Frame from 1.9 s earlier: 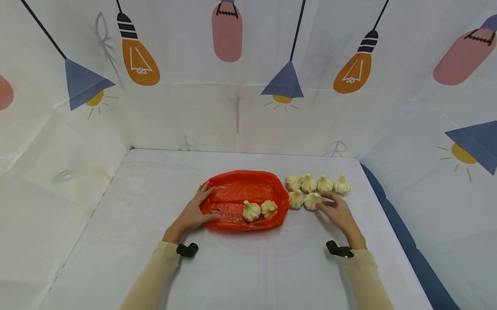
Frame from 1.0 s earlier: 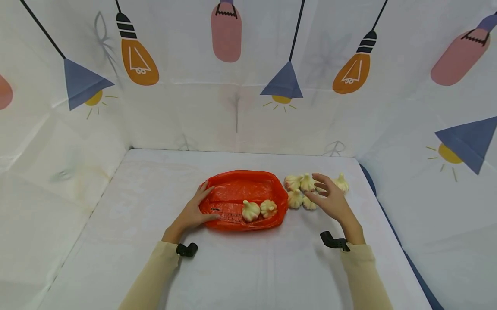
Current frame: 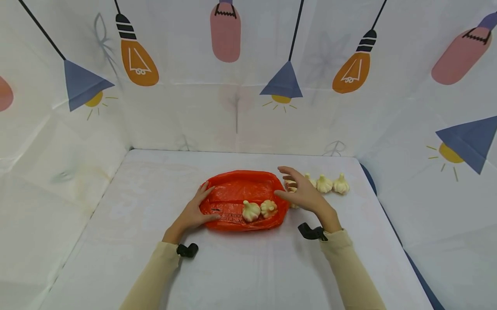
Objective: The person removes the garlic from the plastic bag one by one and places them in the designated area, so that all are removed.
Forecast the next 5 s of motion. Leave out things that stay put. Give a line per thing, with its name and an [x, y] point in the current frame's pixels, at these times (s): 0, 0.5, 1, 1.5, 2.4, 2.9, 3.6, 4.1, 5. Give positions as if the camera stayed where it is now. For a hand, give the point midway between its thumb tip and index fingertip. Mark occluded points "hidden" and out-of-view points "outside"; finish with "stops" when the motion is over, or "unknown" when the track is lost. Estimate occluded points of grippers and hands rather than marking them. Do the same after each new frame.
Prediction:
right hand: [277, 182] [261, 184] [247, 189] [245, 200] [247, 209] [246, 212] [249, 211] [248, 210] [245, 203]

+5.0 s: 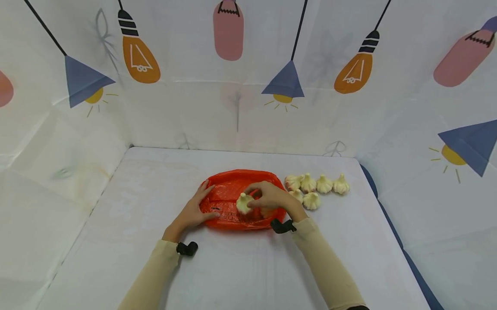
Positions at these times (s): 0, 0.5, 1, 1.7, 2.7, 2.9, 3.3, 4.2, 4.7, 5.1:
white garlic bulb: [245, 204] [253, 196] [273, 189] [299, 188] [323, 190] [327, 191] [333, 194] [334, 201] stops
right hand: [245, 203] [255, 195] [279, 188] [306, 188] [329, 192] [335, 194] [341, 196] [341, 201] stops

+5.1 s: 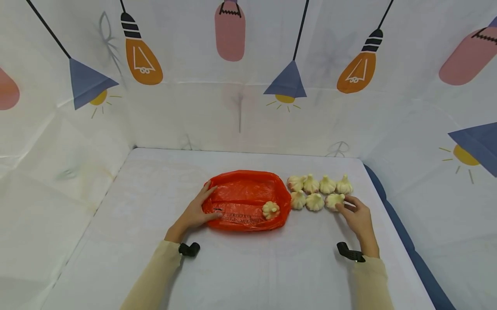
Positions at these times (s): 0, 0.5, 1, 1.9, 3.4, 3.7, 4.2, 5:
right hand: [343, 201] [341, 200] [342, 200] [352, 190] [294, 180] [276, 179] [266, 192] [271, 208]

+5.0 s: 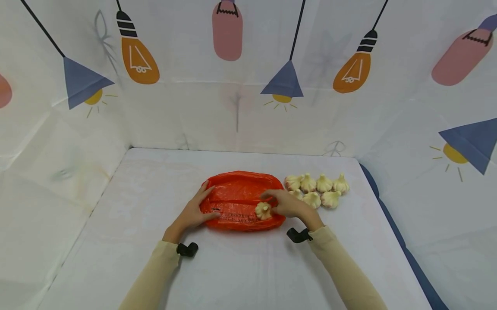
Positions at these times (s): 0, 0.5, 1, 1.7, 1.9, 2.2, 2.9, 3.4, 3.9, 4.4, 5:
white garlic bulb: [263, 211] [253, 211] [241, 208] [235, 208] [235, 208] [235, 207] [233, 207] [234, 203] [238, 201] [242, 198] [257, 190]
right hand: [268, 207] [254, 210] [241, 207] [234, 208] [235, 209] [236, 208] [236, 209] [238, 204] [241, 202] [245, 199] [262, 192]

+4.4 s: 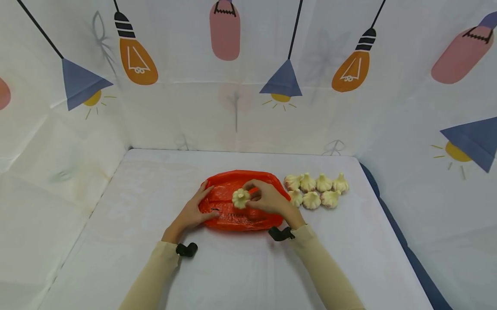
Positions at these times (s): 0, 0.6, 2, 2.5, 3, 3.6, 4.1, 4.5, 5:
white garlic bulb: [241, 199] [256, 190] [309, 185] [325, 187] [337, 190] [346, 194] [350, 197] [351, 199] [349, 200]
right hand: [245, 200] [261, 193] [318, 189] [333, 192] [344, 196] [355, 199] [359, 201] [359, 203] [357, 205]

